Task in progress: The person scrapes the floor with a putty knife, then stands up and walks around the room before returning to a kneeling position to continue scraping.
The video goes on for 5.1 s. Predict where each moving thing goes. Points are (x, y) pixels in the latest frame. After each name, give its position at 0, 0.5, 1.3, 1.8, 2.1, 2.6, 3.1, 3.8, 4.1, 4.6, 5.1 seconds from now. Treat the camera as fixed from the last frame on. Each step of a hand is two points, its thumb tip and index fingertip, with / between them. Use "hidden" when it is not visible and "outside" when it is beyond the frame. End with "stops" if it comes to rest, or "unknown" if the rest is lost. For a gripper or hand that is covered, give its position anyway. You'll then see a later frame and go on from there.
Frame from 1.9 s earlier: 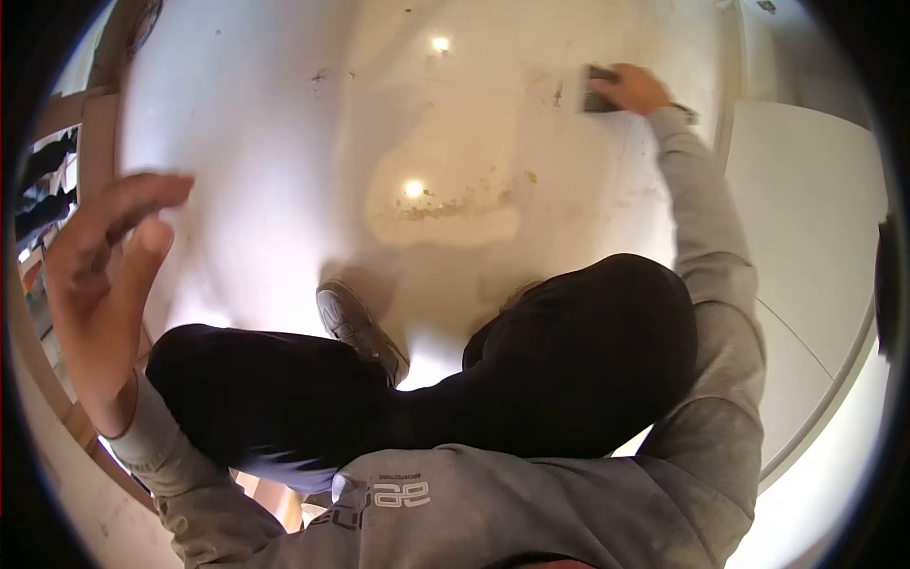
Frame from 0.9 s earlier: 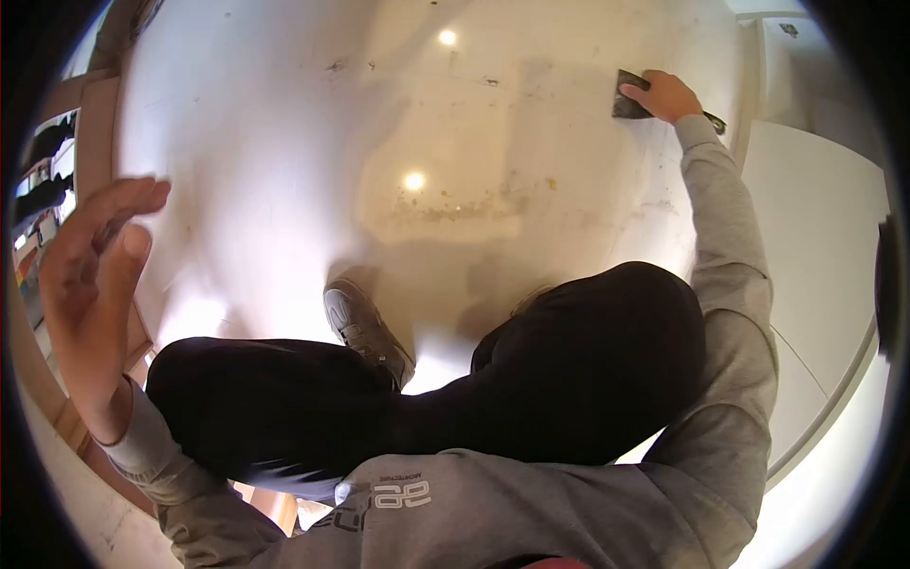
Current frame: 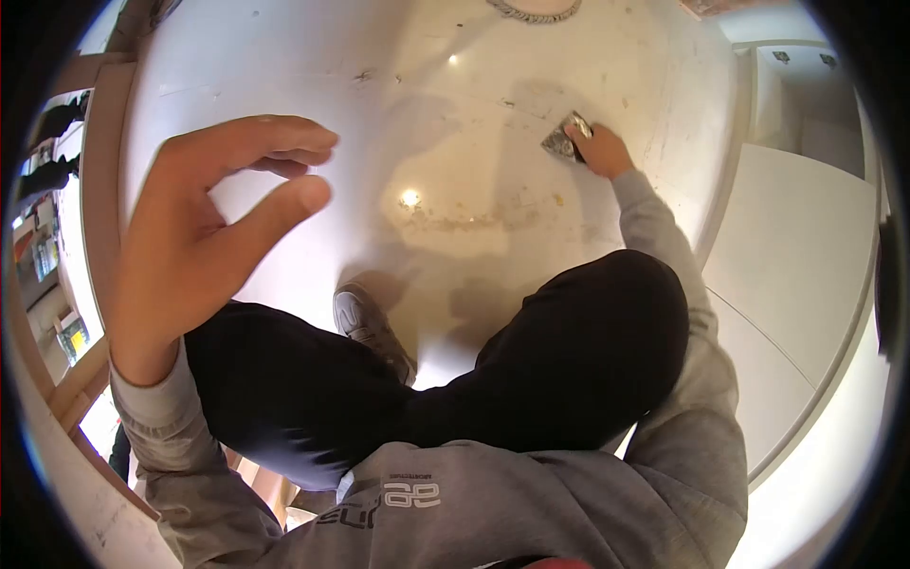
putty knife with black and yellow handle: (574, 144) (609, 151) (617, 134) (526, 105) (531, 129) (500, 125) (503, 99) (489, 105) (487, 116) (518, 85) (517, 94)
left hand: (310, 192)/(327, 145) (512, 208)/(500, 200) (535, 187)/(525, 198) (509, 141)/(512, 157) (520, 110)/(531, 120) (483, 106)/(490, 119) (491, 80)/(491, 96) (468, 87)/(481, 104) (470, 85)/(481, 100) (505, 58)/(511, 74) (502, 66)/(503, 79)
right hand: (568, 127)/(586, 140) (605, 138)/(622, 153) (612, 123)/(634, 137) (520, 114)/(535, 90) (519, 131)/(526, 123) (492, 95)/(484, 114) (490, 77)/(482, 88) (470, 90)/(467, 101) (475, 85)/(469, 97) (510, 73)/(501, 80) (502, 69)/(495, 78)

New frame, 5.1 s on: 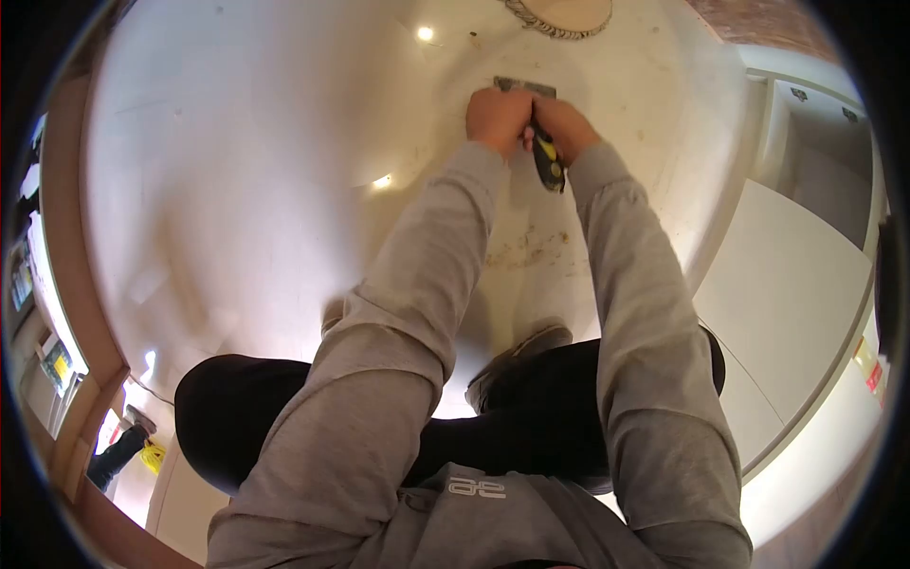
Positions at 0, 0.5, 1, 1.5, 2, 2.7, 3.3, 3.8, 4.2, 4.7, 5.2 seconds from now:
putty knife with black and yellow handle: (536, 128) (537, 94) (528, 129) (491, 167) (469, 164) (609, 253) (447, 174) (463, 169) (560, 203) (561, 193) (590, 209)
left hand: (522, 94)/(523, 109) (524, 81)/(522, 90) (513, 104)/(515, 123) (474, 134)/(482, 146) (444, 131)/(459, 143) (591, 244)/(605, 257) (448, 182)/(471, 180) (452, 173)/(481, 177) (549, 202)/(570, 204) (550, 194)/(572, 199) (580, 175)/(584, 198)
right hand: (521, 95)/(512, 105) (521, 66)/(511, 76) (523, 98)/(515, 122) (479, 137)/(477, 165) (455, 134)/(455, 156) (605, 246)/(612, 255) (434, 169)/(456, 149) (451, 156)/(473, 140) (548, 196)/(571, 192) (555, 181)/(577, 175) (590, 176)/(584, 194)

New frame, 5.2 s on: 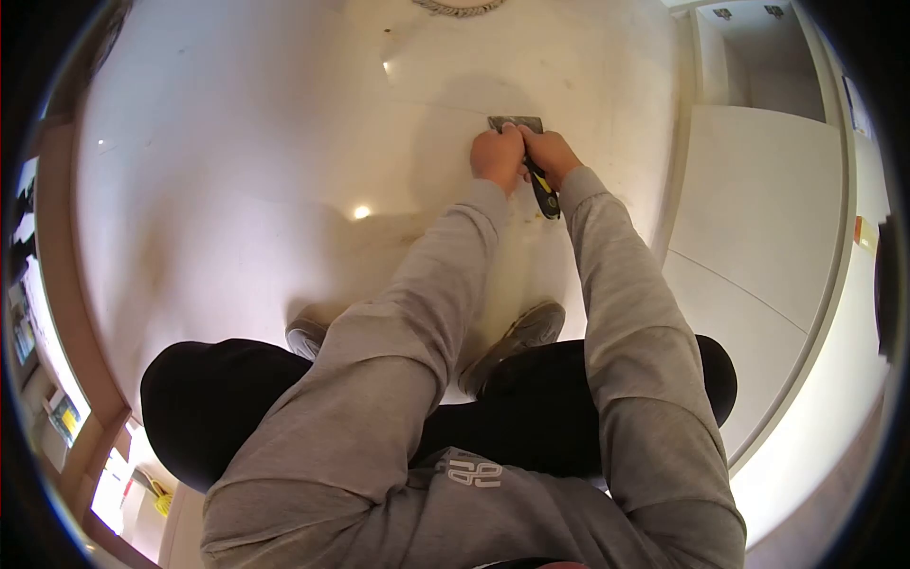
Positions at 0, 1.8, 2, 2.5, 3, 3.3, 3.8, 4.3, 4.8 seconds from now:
putty knife with black and yellow handle: (526, 156) (519, 119) (519, 108) (515, 100) (588, 138) (577, 114) (581, 126) (566, 108) (513, 129)
left hand: (507, 126)/(517, 147) (510, 96)/(509, 107) (505, 86)/(509, 100) (497, 74)/(506, 86) (568, 107)/(569, 130) (563, 89)/(575, 104) (567, 95)/(578, 108) (556, 81)/(562, 98) (511, 105)/(516, 117)
right hand: (518, 125)/(517, 144) (504, 92)/(504, 109) (503, 85)/(501, 104) (499, 76)/(500, 95) (580, 113)/(582, 136) (568, 88)/(569, 111) (573, 95)/(572, 115) (552, 83)/(553, 106) (548, 130)/(544, 140)

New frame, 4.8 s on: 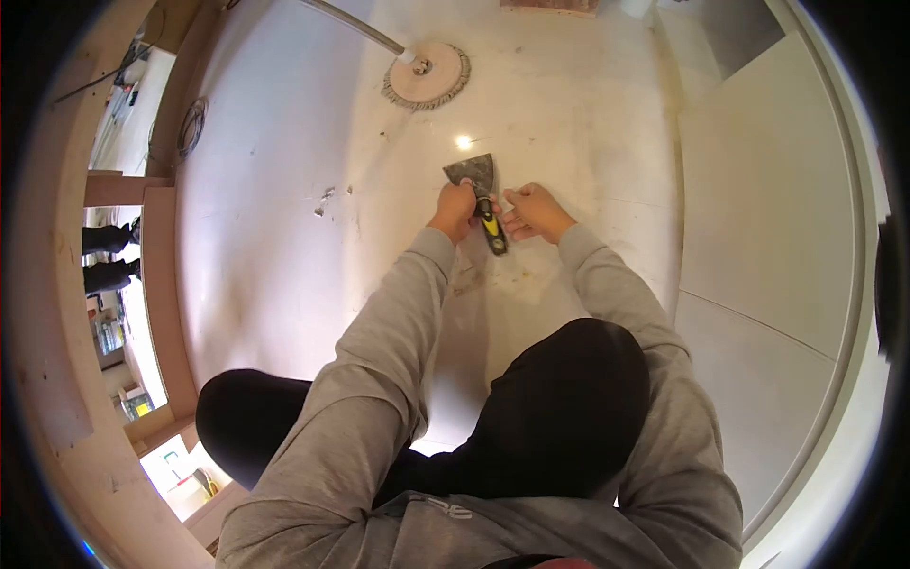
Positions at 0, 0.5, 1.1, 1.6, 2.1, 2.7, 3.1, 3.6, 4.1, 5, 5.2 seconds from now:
putty knife with black and yellow handle: (481, 196) (472, 141) (480, 132) (490, 119) (485, 119) (485, 121) (488, 163) (520, 171) (520, 152) (535, 155) (535, 130)
left hand: (473, 176)/(482, 185) (475, 139)/(461, 154) (492, 128)/(465, 141) (495, 118)/(466, 132) (491, 115)/(467, 132) (493, 118)/(468, 141) (493, 147)/(493, 162) (516, 169)/(522, 175) (521, 148)/(524, 153) (537, 151)/(537, 154) (530, 131)/(536, 149)
right hand: (505, 190)/(511, 200) (593, 212)/(599, 220) (601, 202)/(619, 229) (602, 199)/(622, 229) (601, 199)/(622, 229) (602, 198)/(623, 229) (602, 194)/(616, 222) (514, 199)/(529, 177) (506, 158)/(519, 156) (521, 163)/(533, 160) (528, 159)/(538, 154)

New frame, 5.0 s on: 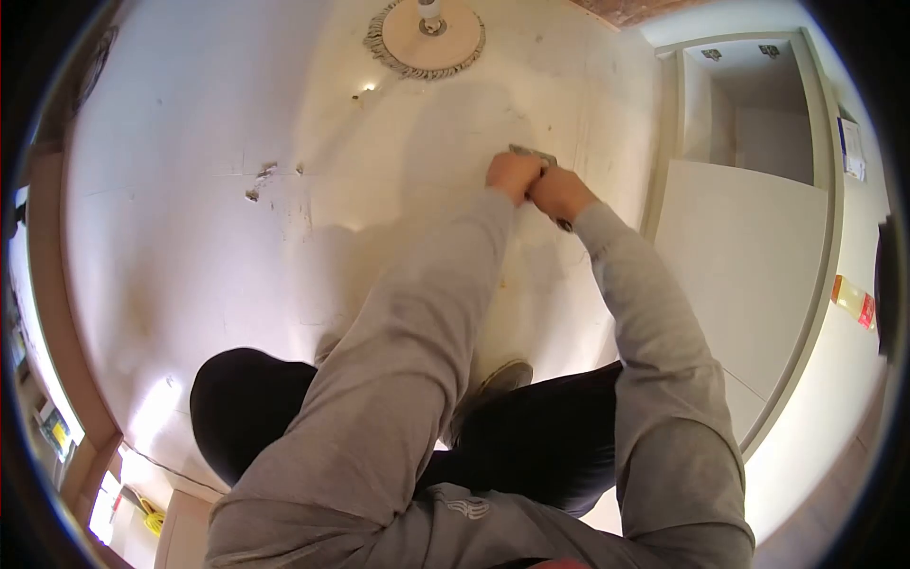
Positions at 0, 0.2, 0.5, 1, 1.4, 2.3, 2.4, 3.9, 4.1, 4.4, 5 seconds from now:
putty knife with black and yellow handle: (537, 166) (544, 140) (535, 132) (558, 194) (617, 155) (582, 283) (580, 276) (433, 175) (437, 192) (446, 187) (496, 199)
left hand: (535, 159)/(531, 161) (540, 141)/(534, 157) (528, 129)/(522, 142) (560, 168)/(561, 178) (664, 114)/(640, 130) (647, 259)/(612, 251) (638, 250)/(600, 247) (489, 114)/(463, 136) (493, 135)/(466, 157) (501, 139)/(469, 158) (538, 181)/(502, 172)
right hand: (531, 179)/(537, 173) (533, 172)/(538, 165) (529, 156)/(532, 144) (588, 138)/(597, 116) (706, 129)/(669, 110) (676, 213)/(643, 176) (684, 230)/(654, 206) unknown

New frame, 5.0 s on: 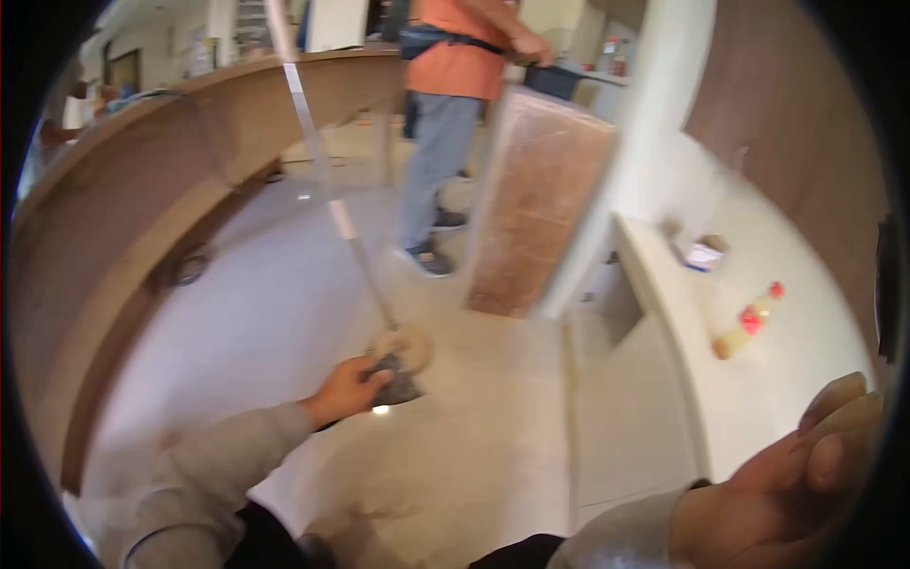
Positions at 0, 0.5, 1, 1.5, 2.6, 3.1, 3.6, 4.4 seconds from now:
putty knife with black and yellow handle: (382, 385) (390, 386) (386, 388) (386, 387) (413, 371) (506, 394) (557, 524) (530, 527)
left hand: (390, 375)/(388, 381) (397, 378)/(390, 385) (397, 381)/(388, 387) (398, 375)/(393, 380) (421, 346)/(426, 352) (417, 353)/(419, 354) (347, 434)/(338, 431) (319, 404)/(313, 401)

